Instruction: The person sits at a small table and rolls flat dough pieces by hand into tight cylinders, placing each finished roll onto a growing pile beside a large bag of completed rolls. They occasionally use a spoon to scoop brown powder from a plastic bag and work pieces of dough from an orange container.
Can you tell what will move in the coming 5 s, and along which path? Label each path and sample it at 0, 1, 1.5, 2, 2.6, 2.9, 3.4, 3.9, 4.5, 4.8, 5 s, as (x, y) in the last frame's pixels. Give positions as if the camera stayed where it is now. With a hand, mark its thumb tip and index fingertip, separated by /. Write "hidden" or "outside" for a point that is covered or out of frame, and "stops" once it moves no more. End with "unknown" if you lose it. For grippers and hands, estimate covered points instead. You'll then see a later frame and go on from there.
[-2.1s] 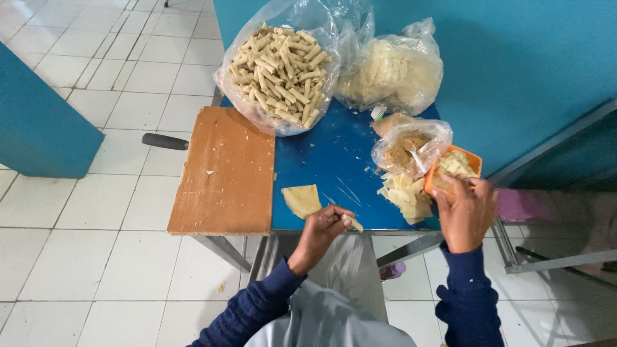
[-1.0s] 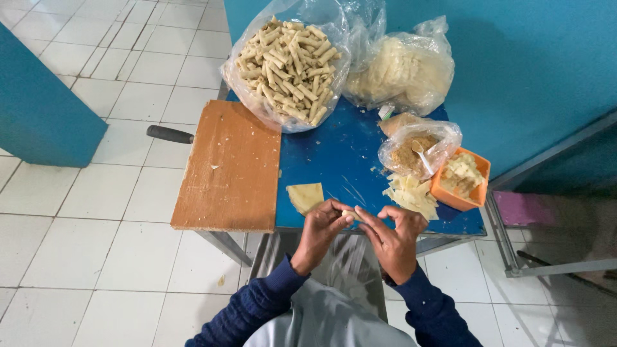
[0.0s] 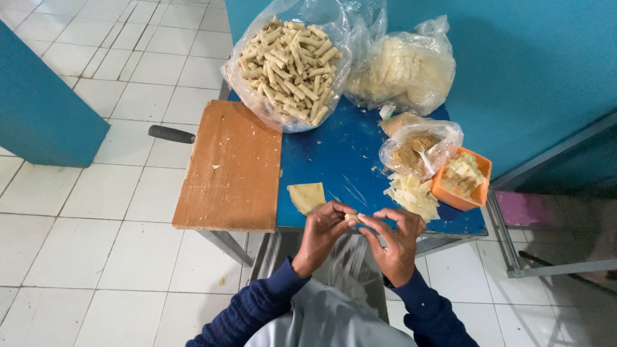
stack of flat dough wrappers: (307, 197) (307, 197) (307, 197) (326, 203) (327, 198) stops
left hand: (353, 221)/(353, 212) (336, 215)/(326, 199) (314, 197)/(307, 188) (324, 197)/(321, 190) (328, 207)/(326, 202) stops
right hand: (360, 230)/(362, 215) (353, 228)/(354, 218) (366, 118)/(356, 98) (330, 128)/(321, 107) (279, 47)/(279, 3) (249, 9)/outside (245, 46)/(242, 33) (249, 24)/(265, 7) (275, 104)/(256, 78) (286, 18)/(271, 1) (273, 61)/(263, 50)

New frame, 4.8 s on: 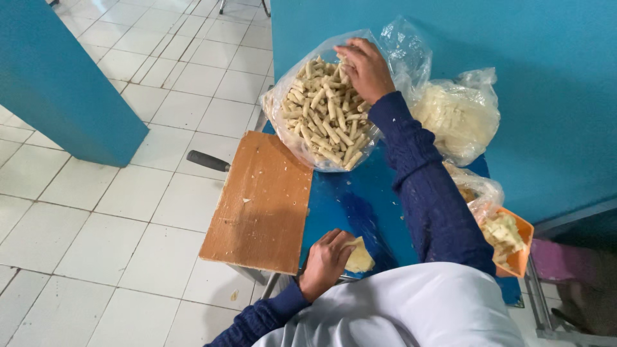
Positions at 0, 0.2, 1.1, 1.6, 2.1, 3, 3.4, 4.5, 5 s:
stack of flat dough wrappers: (359, 256) (359, 256) (358, 235) (360, 248) (351, 251) (362, 238) (362, 242) (363, 244) (351, 246)
thin dough wrapper: hidden hidden hidden hidden (375, 229) (373, 197) stops
left hand: (352, 246)/(350, 242) (353, 245)/(351, 241) (354, 232)/(350, 221) (354, 239)/(353, 233) (336, 231)/(343, 225) (350, 230)/(354, 226) (362, 234)/(354, 228) (365, 240)/(357, 232) (342, 234)/(346, 228)
right hand: (329, 57)/(317, 41) (312, 96)/(303, 86) (358, 238)/(363, 225) (369, 238)/(370, 232) (388, 216)/(383, 215) (360, 239)/(365, 230) (369, 237)/(366, 236) (368, 240)/(369, 237) (393, 222)/(389, 220)

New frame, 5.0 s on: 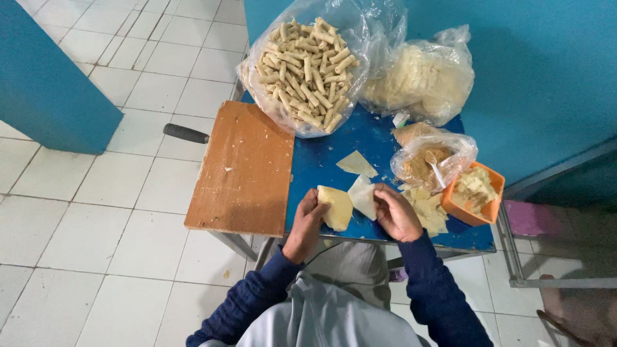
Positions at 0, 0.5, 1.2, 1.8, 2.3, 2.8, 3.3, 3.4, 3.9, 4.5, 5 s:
thin dough wrapper: (362, 196) (353, 165) stops
thin dough wrapper: hidden hidden hidden hidden (353, 198) (350, 172) (350, 176) (355, 173) stops
thin dough wrapper: hidden hidden hidden hidden hidden hidden hidden hidden (352, 196) (352, 179) (355, 183)
left hand: (327, 203)/(331, 197) (325, 201)/(327, 195) (331, 196)/(333, 197) (335, 200)/(336, 204) (337, 202)/(334, 197) (331, 203)/(329, 197) (324, 200)/(328, 199) (328, 199)/(330, 201) (323, 198)/(327, 201) (316, 196)/(321, 198) (330, 199)/(332, 201)
right hand: (377, 188)/(373, 186) (358, 171)/(353, 167) (351, 195)/(353, 186) (344, 207)/(346, 199) (362, 194)/(358, 194) (359, 174)/(355, 169) (358, 184)/(354, 178) (356, 193)/(354, 185) (361, 193)/(355, 191) (358, 187)/(355, 182) (345, 206)/(350, 195)

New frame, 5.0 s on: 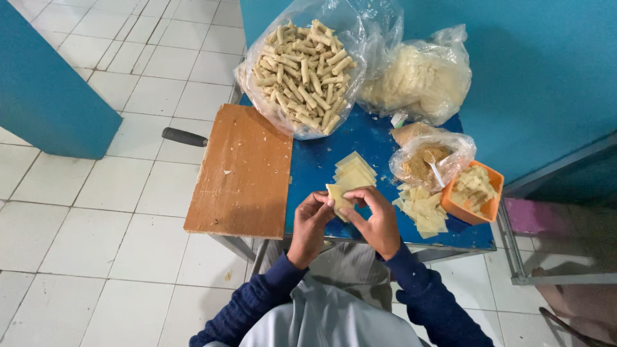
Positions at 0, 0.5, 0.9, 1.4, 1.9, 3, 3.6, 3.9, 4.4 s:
stack of flat dough wrappers: (339, 200) (347, 206) (349, 208) (336, 208) (326, 203) (357, 224) (340, 215) (345, 211) (346, 204)
thin dough wrapper: hidden hidden hidden (365, 205) (353, 183) (351, 188) (363, 195) (414, 198) (417, 200)
left hand: (330, 200)/(332, 202) (347, 211)/(340, 205) (348, 211)/(342, 205) (324, 202)/(322, 206) (312, 197)/(316, 200) (350, 225)/(351, 218) (336, 211)/(337, 212) (337, 205)/(338, 208) (339, 208)/(341, 209)
right hand: (345, 207)/(350, 196) (354, 211)/(352, 209) (357, 212)/(351, 210) (383, 196)/(378, 194) (358, 199)/(354, 193) (361, 178)/(362, 175) (375, 187)/(374, 184) (432, 192)/(429, 184) (354, 215)/(354, 211)

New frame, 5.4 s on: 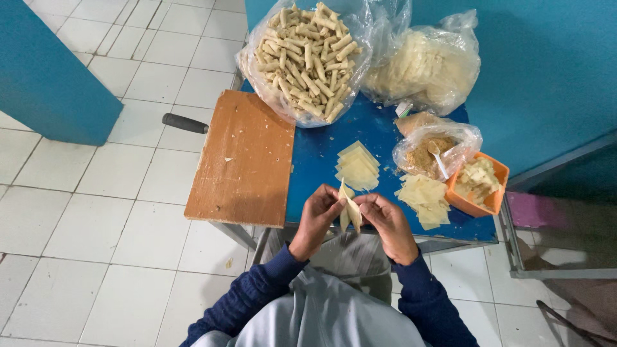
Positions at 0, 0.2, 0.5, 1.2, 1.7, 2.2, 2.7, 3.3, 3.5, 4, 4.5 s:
stack of flat dough wrappers: (347, 205) (351, 204) (350, 203) (336, 200) (324, 192) (330, 187) (339, 192) (344, 207) (335, 204) (323, 192) (327, 192)
thin dough wrapper: hidden hidden hidden (361, 200) (351, 179) (353, 181) stops
thin dough wrapper: hidden hidden hidden hidden hidden hidden hidden hidden (356, 207) (351, 184) (357, 184)
left hand: (343, 200)/(340, 200) (350, 205)/(346, 203) (349, 209)/(344, 205) (328, 192)/(327, 197) (313, 188)/(316, 189) (318, 184)/(325, 190) (348, 200)/(339, 193) (337, 201)/(334, 200) (329, 196)/(326, 193) (318, 193)/(311, 177) (317, 185)/(312, 185)
right hand: (364, 205)/(356, 203) (359, 204)/(356, 204) (356, 205)/(354, 204) (376, 197)/(371, 193) (359, 181)/(360, 179) (355, 190)/(354, 182) (352, 197)/(350, 196) (351, 203)/(349, 200) (365, 199)/(365, 198) (365, 179)/(365, 175) (355, 197)/(352, 190)

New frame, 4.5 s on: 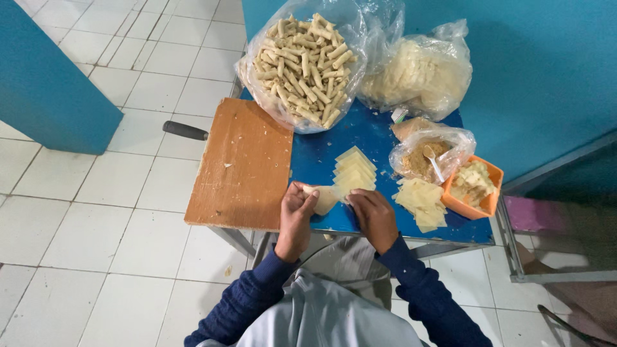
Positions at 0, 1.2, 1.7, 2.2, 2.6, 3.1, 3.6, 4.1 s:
stack of flat dough wrappers: (326, 198) (358, 199) stops
left hand: (315, 190)/(310, 190) (354, 217)/(355, 198) (355, 218)/(352, 200) (354, 218)/(352, 200) (354, 219)/(352, 201) (354, 218)/(352, 200) (348, 211)/(346, 189) (350, 213)/(346, 189)
right hand: (354, 202)/(350, 195) (376, 194)/(379, 187) (463, 216)/(482, 199) (452, 211)/(479, 190) (451, 213)/(476, 192) (443, 211)/(470, 193) (375, 202)/(362, 187) (379, 194)/(369, 183)

